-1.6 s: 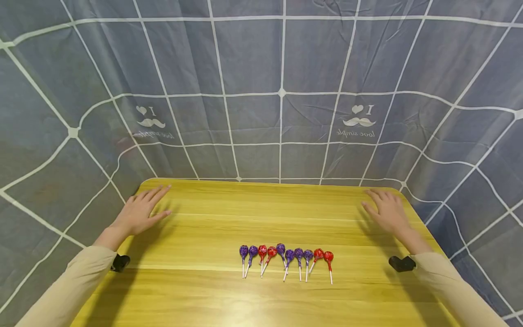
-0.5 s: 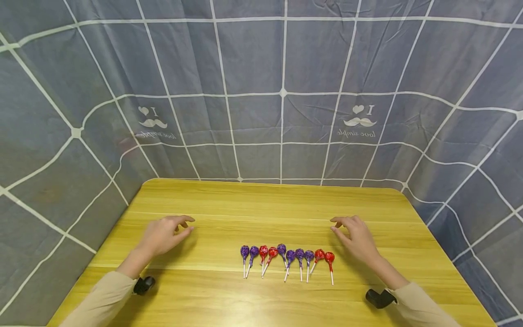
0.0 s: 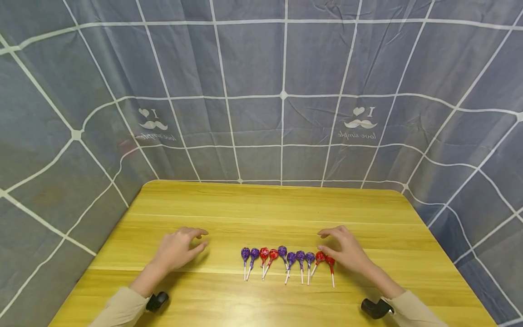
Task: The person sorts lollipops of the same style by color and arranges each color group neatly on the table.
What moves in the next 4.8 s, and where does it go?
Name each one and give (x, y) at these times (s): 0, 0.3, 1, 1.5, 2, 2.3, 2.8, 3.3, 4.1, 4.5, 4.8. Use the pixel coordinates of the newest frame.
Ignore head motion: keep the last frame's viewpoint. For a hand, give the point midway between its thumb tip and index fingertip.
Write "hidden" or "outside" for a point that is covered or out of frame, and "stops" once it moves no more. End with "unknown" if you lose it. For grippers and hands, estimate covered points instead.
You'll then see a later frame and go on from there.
purple lollipop: (245, 256) (245, 256) (245, 256) (245, 256) (245, 255) (246, 256) (245, 256) (244, 255) (241, 253) (240, 250) (239, 247)
purple lollipop: (310, 260) (310, 260) (310, 260) (310, 260) (310, 259) (310, 259) (310, 258) (310, 259) (310, 254) (310, 250) (308, 244)
left hand: (205, 240) (216, 244) (236, 247) (242, 249) (244, 254) (244, 254) (243, 255) (243, 256) (239, 253) (238, 249) (236, 245)
right hand: (317, 242) (311, 249) (306, 255) (306, 257) (306, 258) (306, 259) (306, 257) (306, 258) (308, 254) (307, 249) (305, 243)

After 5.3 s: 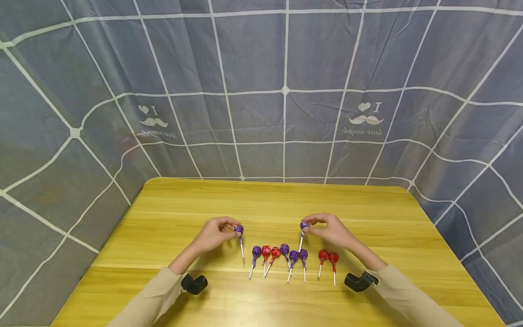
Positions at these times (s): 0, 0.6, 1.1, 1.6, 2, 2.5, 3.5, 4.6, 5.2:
purple lollipop: (239, 233) (240, 215) (242, 204) (244, 197) (242, 192) (242, 188) (244, 185) stops
purple lollipop: (304, 228) (292, 210) (284, 198) (277, 194) (270, 192) (262, 186) (254, 186) stops
left hand: (237, 231) (238, 213) (241, 202) (242, 195) (240, 191) (239, 187) (241, 184) stops
right hand: (301, 226) (289, 208) (281, 198) (274, 193) (268, 190) (260, 185) (252, 185) stops

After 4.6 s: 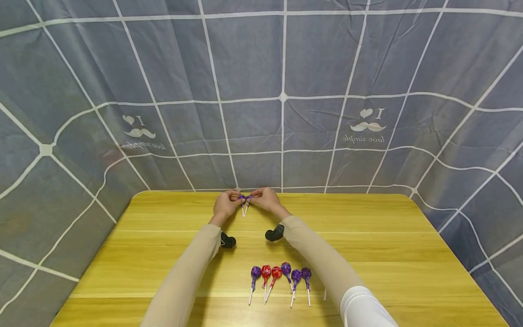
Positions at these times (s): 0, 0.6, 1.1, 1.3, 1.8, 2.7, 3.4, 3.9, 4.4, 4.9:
left hand: (239, 197) (240, 198) (240, 198) (238, 198) (235, 199) (236, 216) (245, 234) (256, 247) (265, 258) (268, 266)
right hand: (246, 197) (247, 198) (248, 199) (250, 199) (253, 201) (268, 210) (290, 222) (308, 231) (329, 248) (335, 267)

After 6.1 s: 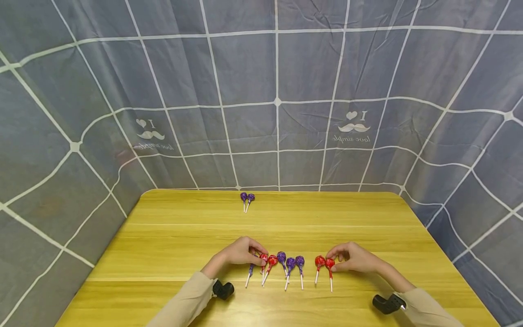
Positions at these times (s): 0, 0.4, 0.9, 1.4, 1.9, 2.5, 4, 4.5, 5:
red lollipop: (264, 259) (264, 257) (265, 258) (264, 256) (263, 252) (258, 245) (233, 221) (238, 214) (240, 212)
red lollipop: (330, 264) (331, 262) (330, 260) (333, 260) (334, 258) (329, 249) (263, 218) (258, 211) (253, 211)
left hand: (264, 260) (264, 260) (265, 260) (264, 258) (262, 253) (256, 244) (232, 218) (237, 212) (238, 211)
right hand: (327, 265) (328, 264) (328, 261) (329, 262) (332, 257) (327, 249) (261, 219) (255, 212) (250, 210)

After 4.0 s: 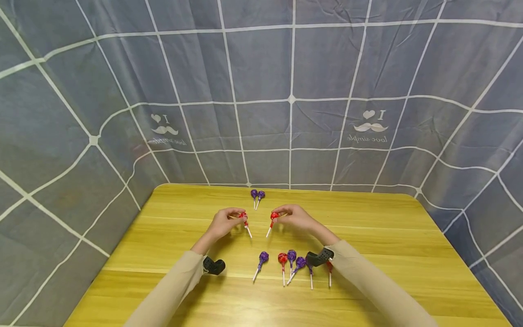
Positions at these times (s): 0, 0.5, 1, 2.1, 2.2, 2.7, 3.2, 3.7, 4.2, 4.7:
red lollipop: (244, 218) (249, 212) (251, 210) (252, 212) stops
red lollipop: (274, 217) (268, 210) (264, 209) (260, 212) stops
right hand: (271, 217) (265, 210) (260, 208) (256, 212) (256, 212) (256, 213) (256, 213) (257, 213) (260, 212) (271, 214)

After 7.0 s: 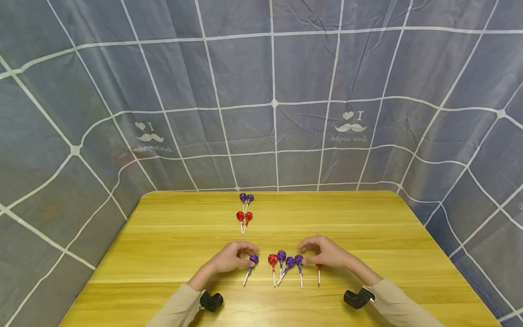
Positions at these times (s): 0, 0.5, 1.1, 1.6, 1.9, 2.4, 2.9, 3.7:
purple lollipop: (299, 262) (299, 262) (299, 261) (299, 260) (299, 259) (302, 257) (303, 253) (303, 241)
right hand: (297, 257) (295, 259) (293, 261) (293, 261) (294, 261) (297, 258) (299, 254) (299, 241)

